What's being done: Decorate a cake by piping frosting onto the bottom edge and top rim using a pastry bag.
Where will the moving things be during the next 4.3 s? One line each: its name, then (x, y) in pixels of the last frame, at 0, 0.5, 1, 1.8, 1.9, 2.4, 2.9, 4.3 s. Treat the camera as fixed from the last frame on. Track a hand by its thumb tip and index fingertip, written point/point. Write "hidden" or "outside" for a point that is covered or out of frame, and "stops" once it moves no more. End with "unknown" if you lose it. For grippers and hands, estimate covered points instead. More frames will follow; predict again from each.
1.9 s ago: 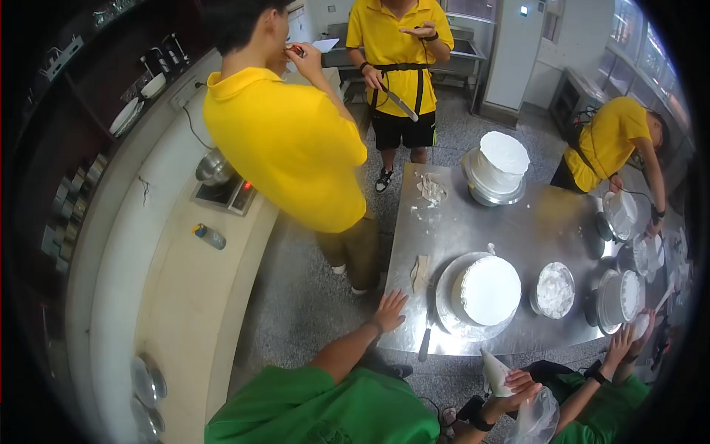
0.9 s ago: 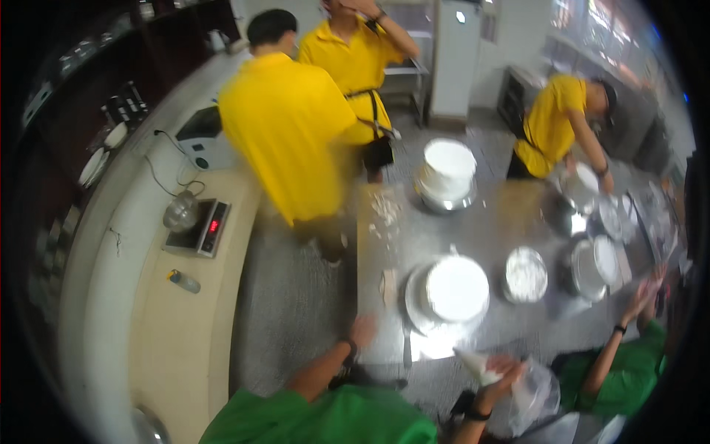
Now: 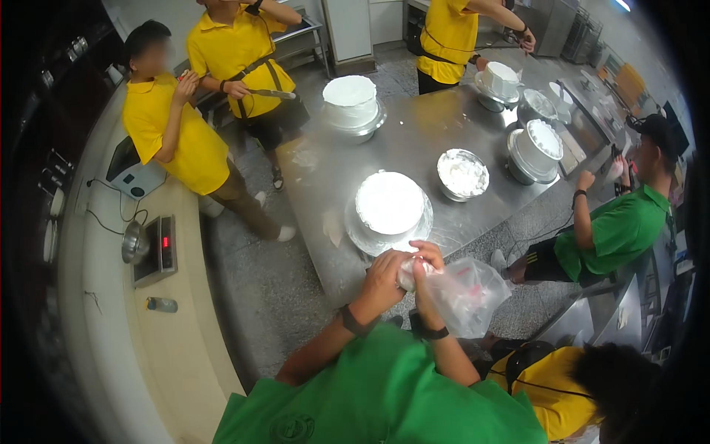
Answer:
clear pastry bag with white frosting: (422, 275) (429, 295) (464, 295) (432, 244) (424, 239) (411, 234) stops
left hand: (407, 276)/(411, 256) (415, 296)/(419, 273) (424, 304)/(425, 273) (350, 276)/(344, 261) stops
right hand: (415, 263)/(414, 259) (417, 281)/(408, 270) (489, 282)/(467, 283) (478, 236)/(445, 245) (470, 229)/(438, 241) (458, 225)/(421, 234) (455, 219)/(419, 233) (454, 216)/(419, 233)

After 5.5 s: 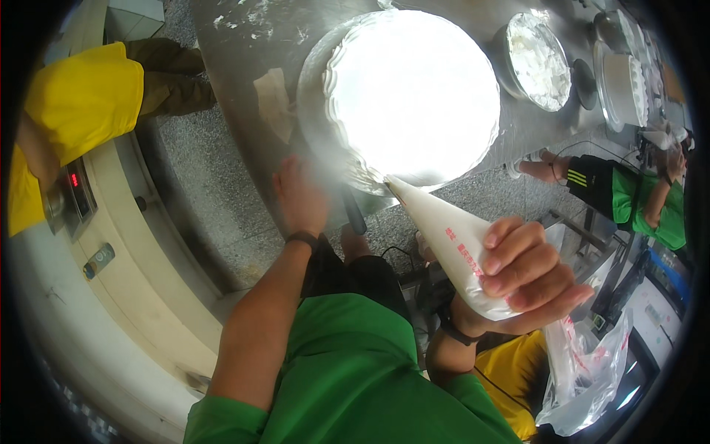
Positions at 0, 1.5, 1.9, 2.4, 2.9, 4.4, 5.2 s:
clear pastry bag with white frosting: (481, 266) (492, 266) (492, 269) (496, 267) (492, 272) (506, 264) (543, 336)
left hand: (312, 188)/(305, 161) (308, 186)/(302, 163) (309, 187)/(303, 163) (309, 186)/(303, 163) (302, 186)/(294, 165) (305, 188)/(296, 167) (296, 183)/(280, 154)
right hand: (592, 294)/(516, 307) (594, 289)/(526, 300) (600, 287)/(527, 309) (593, 288)/(529, 302) (592, 294)/(530, 311) (599, 282)/(541, 299) (588, 354)/(555, 361)

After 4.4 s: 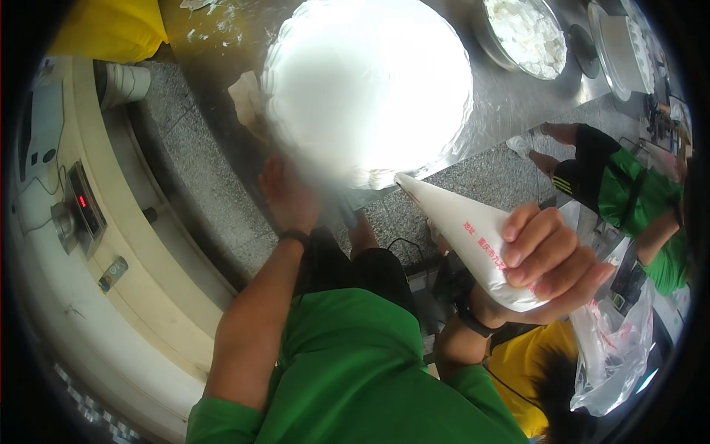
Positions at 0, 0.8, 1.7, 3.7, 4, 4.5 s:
clear pastry bag with white frosting: (501, 255) (551, 333) (476, 304) (427, 258) (429, 254) (435, 255)
left hand: (299, 184)/(288, 164) (287, 181)/(269, 153) (280, 158)/(264, 123) (291, 174)/(288, 146) stops
right hand: (613, 273)/(542, 297) (602, 351)/(564, 361) (564, 312)/(493, 319) (561, 299)/(461, 299) (565, 296)/(464, 300) (571, 295)/(474, 302)

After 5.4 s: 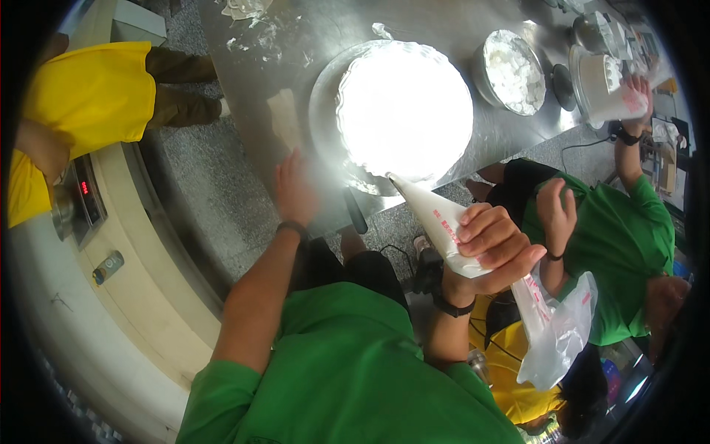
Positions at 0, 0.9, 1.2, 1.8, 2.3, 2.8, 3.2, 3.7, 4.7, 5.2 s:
clear pastry bag with white frosting: (459, 238) (461, 239) (460, 238) (483, 248) (518, 275) (518, 318) (541, 287) (557, 252) (499, 232) (489, 232)
right hand: (546, 258)/(485, 267) (554, 255)/(487, 270) (549, 253)/(487, 265) (564, 270)/(507, 278) (574, 291)/(530, 296) (554, 332)/(527, 331) (580, 300)/(548, 303) (605, 243)/(560, 263) (551, 216)/(504, 239) (539, 210)/(494, 236)

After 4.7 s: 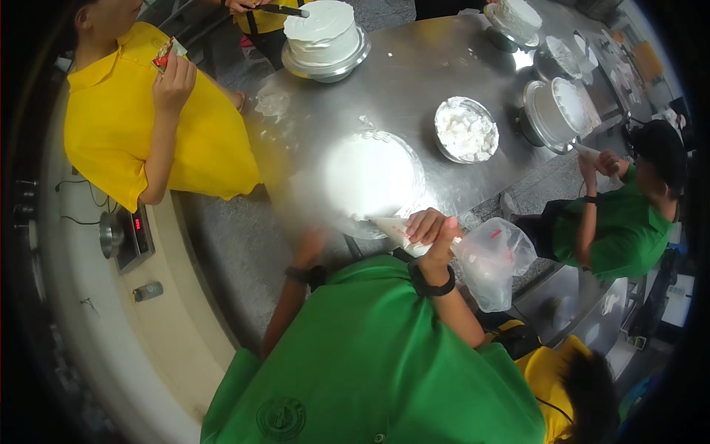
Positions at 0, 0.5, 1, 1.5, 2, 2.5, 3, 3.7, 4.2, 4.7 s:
right hand: (455, 218)/(429, 244) (444, 216)/(422, 243) (440, 212)/(421, 237) (440, 210)/(421, 236) (441, 211)/(420, 238) (445, 215)/(424, 242) (447, 214)/(426, 241) (444, 207)/(426, 232) (457, 214)/(434, 243) (460, 213)/(438, 240)

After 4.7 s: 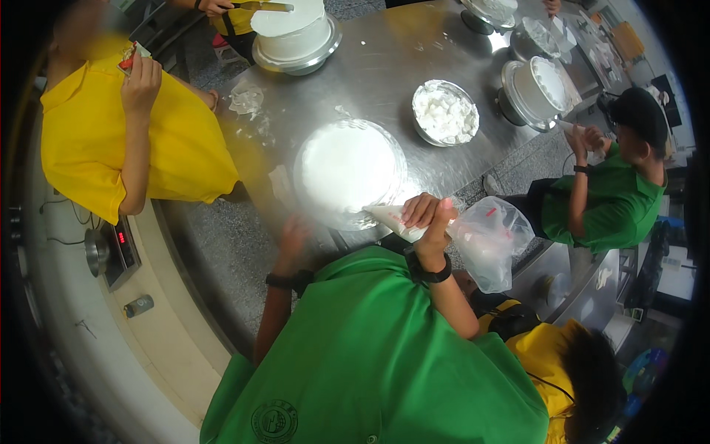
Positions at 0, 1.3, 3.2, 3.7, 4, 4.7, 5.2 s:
clear pastry bag with white frosting: (410, 223) (396, 220) (403, 220) stops
left hand: (303, 225)/(297, 209) (304, 224)/(294, 205) (297, 218)/(285, 200) (299, 218)/(291, 201) stops
right hand: (448, 198)/(427, 227) (428, 194)/(410, 223) (440, 196)/(421, 226) stops

